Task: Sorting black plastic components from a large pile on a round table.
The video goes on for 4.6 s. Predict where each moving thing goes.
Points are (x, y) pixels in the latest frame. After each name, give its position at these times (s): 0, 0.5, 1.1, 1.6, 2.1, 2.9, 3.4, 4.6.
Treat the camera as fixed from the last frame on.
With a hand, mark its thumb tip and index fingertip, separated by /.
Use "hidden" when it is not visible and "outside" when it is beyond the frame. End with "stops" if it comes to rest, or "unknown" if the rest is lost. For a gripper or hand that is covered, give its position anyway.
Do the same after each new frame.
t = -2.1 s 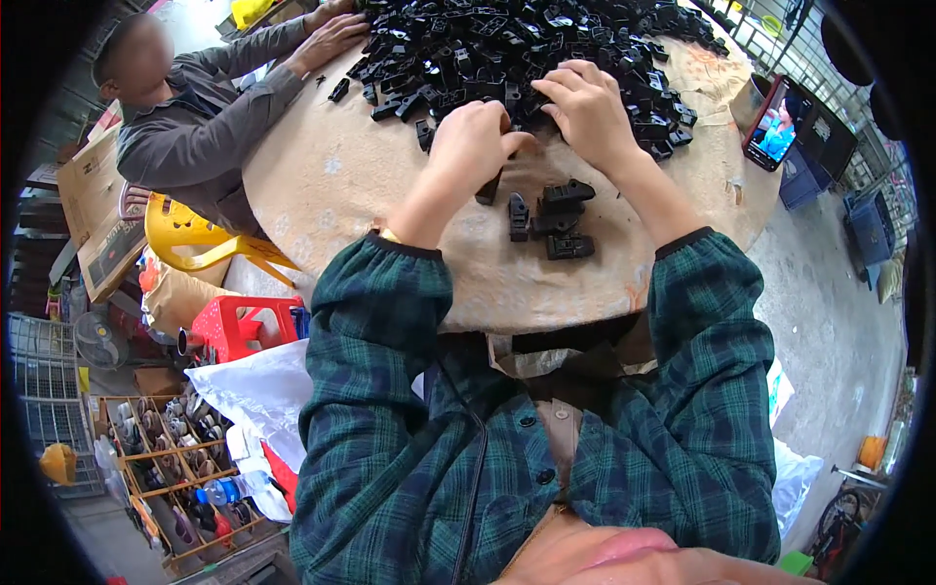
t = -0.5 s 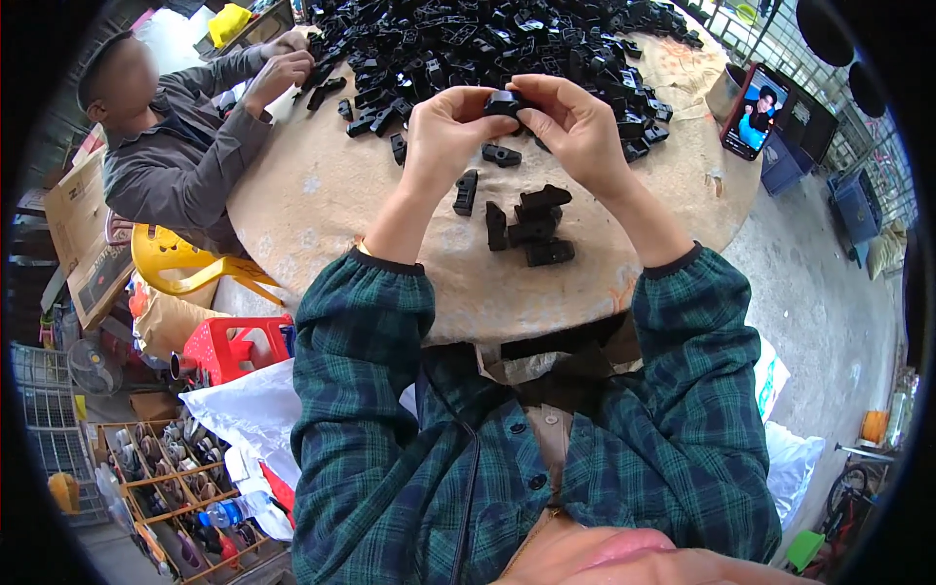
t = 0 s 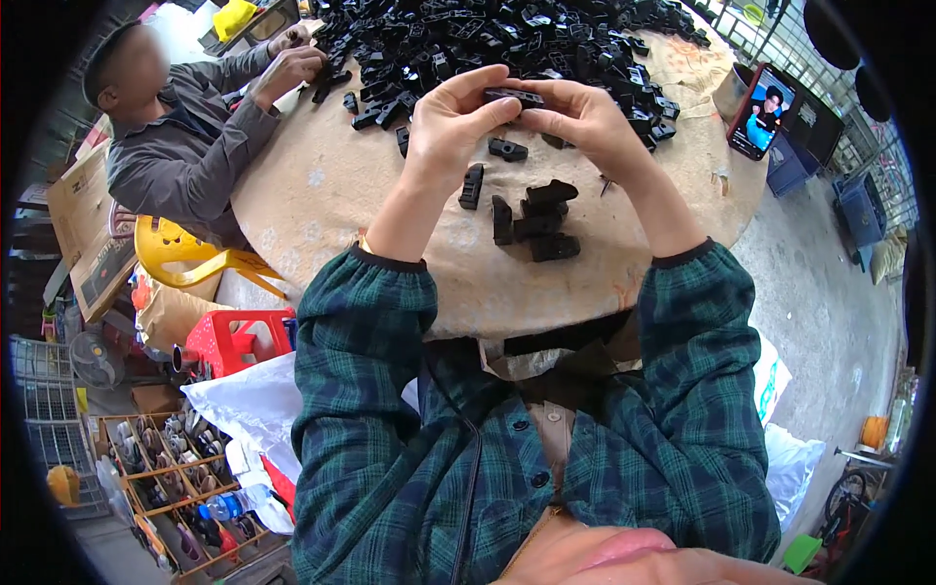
black plastic component: (513, 98) (509, 154) (515, 193) (515, 193) (515, 193) hidden hidden hidden
black plastic component: hidden hidden (541, 110) (547, 75) (511, 89) (513, 188) hidden (502, 192)
black plastic component: hidden hidden hidden (550, 152) (550, 152) (550, 152) (543, 145) (513, 96)
left hand: (512, 102)/(506, 69) (515, 157)/(514, 135) (515, 142)/(510, 126) (487, 93)/(501, 96) (507, 97)/(510, 82) (531, 175)/(514, 162) (541, 142)/(536, 126) (501, 103)/(498, 83)
right hand: (526, 117)/(510, 85) (552, 84)/(542, 81) (553, 113)/(541, 99) (535, 87)/(540, 86) (525, 104)/(525, 79) (625, 76)/(627, 57) (613, 71)/(617, 51) (544, 93)/(532, 98)

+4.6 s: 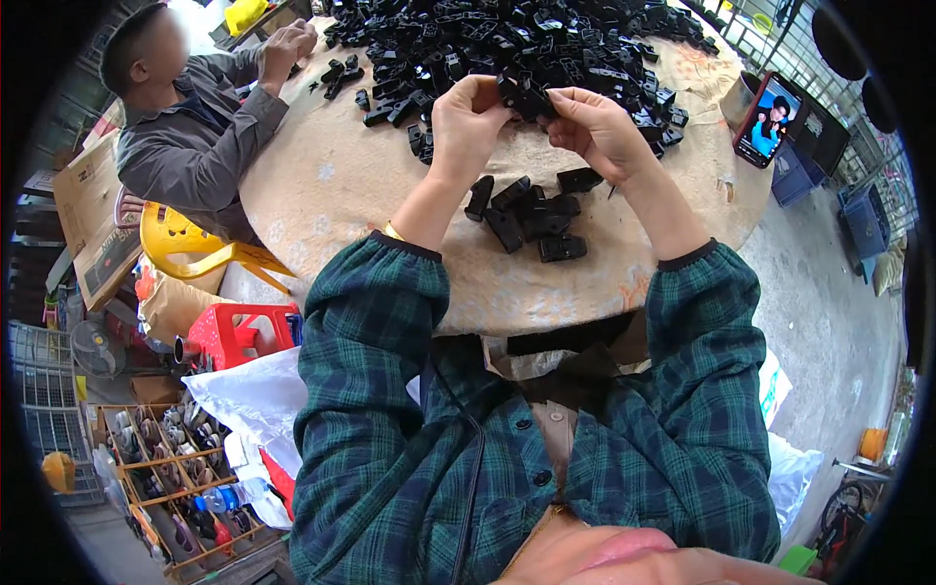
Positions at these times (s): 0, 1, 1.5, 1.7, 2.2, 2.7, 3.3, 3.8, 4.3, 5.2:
black plastic component: hidden hidden hidden hidden hidden hidden (613, 61) (586, 76) (549, 94) (535, 93)
left hand: (512, 105)/(510, 85) (539, 110)/(524, 75) (532, 103)/(531, 72) (533, 104)/(528, 77) (539, 101)/(534, 83) (583, 151)/(580, 144) (543, 112)/(558, 104) (481, 95)/(482, 78) (525, 133)/(520, 112) (541, 103)/(529, 78)
right hand: (554, 96)/(542, 101) (547, 103)/(542, 95) (545, 111)/(541, 87) (543, 114)/(539, 89) (609, 66)/(615, 45) (621, 64)/(621, 48) (628, 58)/(620, 47) (603, 73)/(594, 61) (574, 91)/(562, 80) (560, 96)/(554, 86)

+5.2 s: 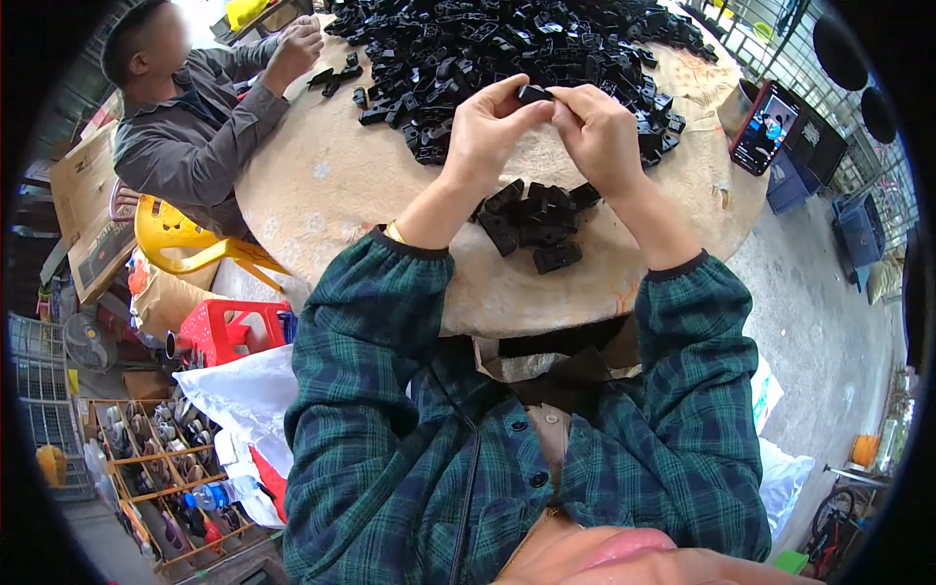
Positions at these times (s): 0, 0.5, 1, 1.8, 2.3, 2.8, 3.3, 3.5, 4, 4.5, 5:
black plastic component: (534, 95) (512, 92) (524, 92) (497, 175) (497, 175) (497, 175) (497, 175) hidden hidden hidden hidden
black plastic component: hidden hidden hidden (450, 133) (503, 100) (518, 95) (500, 100) (510, 171) hidden hidden hidden
black plastic component: hidden hidden hidden hidden hidden hidden hidden hidden (534, 125) (530, 105) (529, 89)
left hand: (540, 105)/(529, 80) (518, 94)/(517, 67) (517, 94)/(518, 71) (435, 150)/(433, 130) (501, 122)/(486, 80) (518, 105)/(516, 87) (511, 113)/(512, 96) (515, 171)/(509, 163) (511, 147)/(523, 128) (518, 119)/(516, 122) (521, 100)/(520, 86)
right hand: (559, 98)/(553, 88) (534, 109)/(526, 94) (534, 107)/(535, 94) (531, 145)/(530, 126) (545, 99)/(538, 75) (535, 112)/(531, 81) (543, 97)/(533, 79) (518, 139)/(515, 114) (535, 134)/(534, 107) (535, 114)/(527, 88) (536, 109)/(534, 74)

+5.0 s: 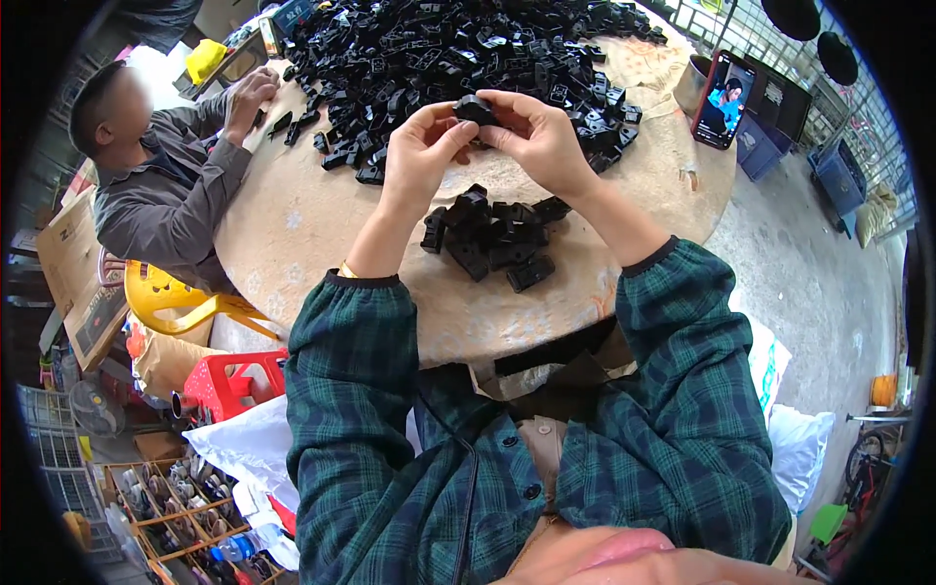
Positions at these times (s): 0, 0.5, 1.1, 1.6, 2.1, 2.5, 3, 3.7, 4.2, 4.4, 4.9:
black plastic component: (475, 111) (468, 113) (446, 112) hidden hidden hidden hidden hidden hidden hidden hidden
black plastic component: hidden hidden hidden (491, 139) (467, 141) (476, 121) (483, 124) (455, 135) hidden hidden hidden
left hand: (469, 124)/(467, 110) (468, 128)/(460, 102) (450, 118)/(445, 100) (450, 152)/(448, 138) (463, 150)/(457, 134) (464, 134)/(464, 109) (463, 124)/(465, 108) (471, 141)/(463, 122) (428, 131)/(430, 122) (374, 140)/(372, 128) (434, 153)/(435, 130)
right hand: (486, 130)/(478, 95) (487, 133)/(477, 97) (493, 117)/(484, 94) (500, 149)/(491, 128) (472, 150)/(459, 127) (484, 132)/(479, 108) (481, 134)/(478, 111) (512, 99)/(509, 83) (514, 140)/(512, 117) (508, 130)/(506, 111) (509, 115)/(497, 105)

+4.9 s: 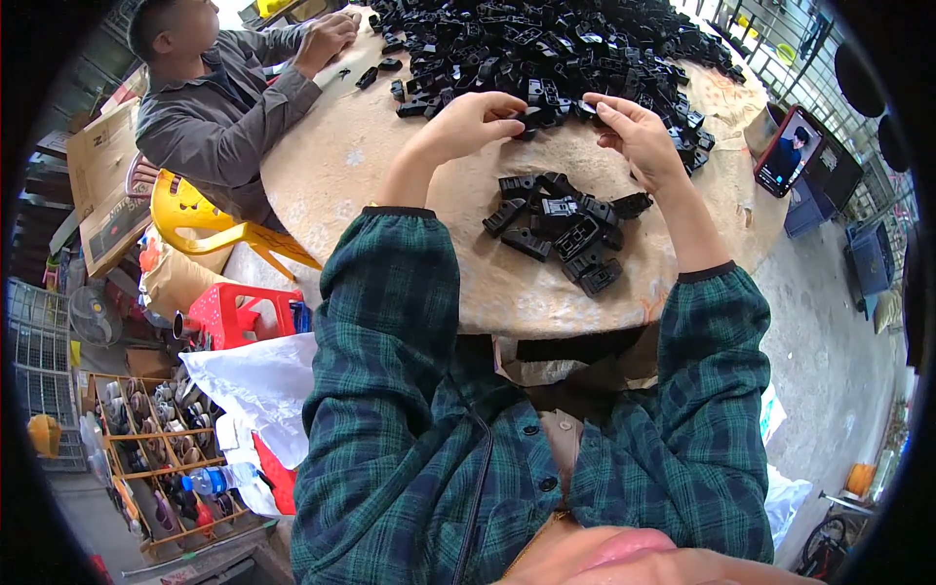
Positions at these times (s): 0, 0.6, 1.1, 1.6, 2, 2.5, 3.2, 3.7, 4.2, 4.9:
black plastic component: hidden hidden (619, 154) (548, 94) (530, 95) (534, 101) (554, 103) (541, 101) (544, 154) hidden
left hand: (514, 125)/(518, 105) (504, 119)/(507, 99) (576, 158)/(594, 138) (550, 115)/(554, 82) (539, 97)/(538, 97) (542, 105)/(548, 96) (544, 116)/(552, 90) (554, 100)/(561, 85) (553, 155)/(543, 135) (564, 165)/(581, 153)
right hand: (596, 108)/(585, 97) (673, 92)/(669, 78) (626, 167)/(616, 137) (561, 102)/(560, 101) (572, 90)/(564, 78) (555, 99)/(552, 80) (575, 87)/(559, 88) (562, 93)/(544, 102) (691, 191)/(694, 146) (618, 147)/(629, 130)

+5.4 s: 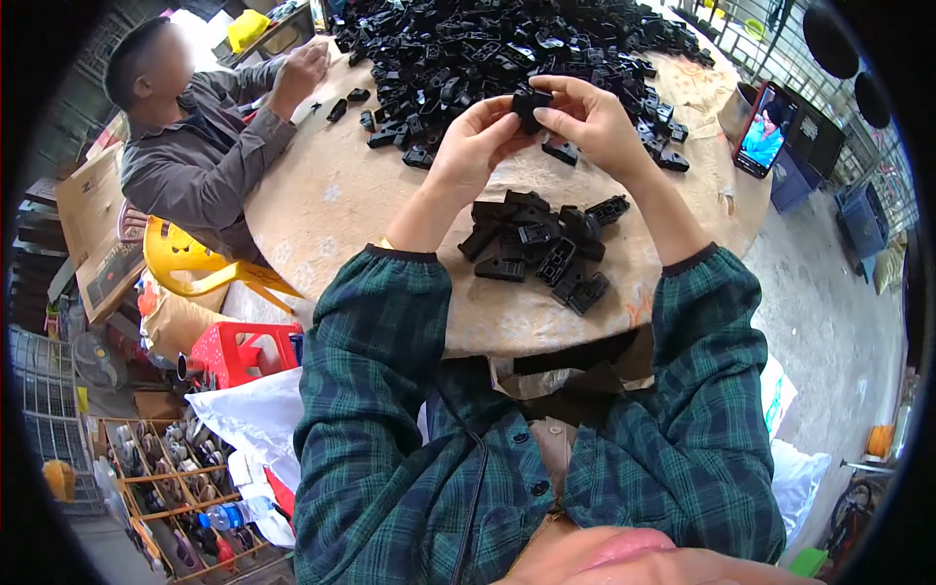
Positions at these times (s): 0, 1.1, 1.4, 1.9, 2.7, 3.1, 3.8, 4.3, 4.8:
black plastic component: (529, 110) (528, 112) (536, 121) (536, 193) (536, 193) (536, 193) hidden hidden hidden
black plastic component: (560, 151) (560, 151) (560, 151) (559, 148) (533, 107) (533, 113) (531, 186) stops
black plastic component: hidden hidden hidden hidden hidden hidden (620, 142) (589, 146) (561, 124)
left hand: (508, 113)/(515, 99) (534, 131)/(523, 103) (529, 142)/(533, 125) (554, 157)/(556, 133) (526, 122)/(527, 109) (525, 117)/(527, 106) (527, 142)/(522, 127) (503, 122)/(509, 91) (540, 135)/(549, 114)
right hand: (540, 115)/(530, 84) (528, 123)/(528, 88) (541, 130)/(530, 109) (595, 151)/(585, 136) (540, 122)/(536, 92) (545, 128)/(538, 96) (618, 80)/(619, 77) (597, 146)/(592, 130) (569, 132)/(562, 111)

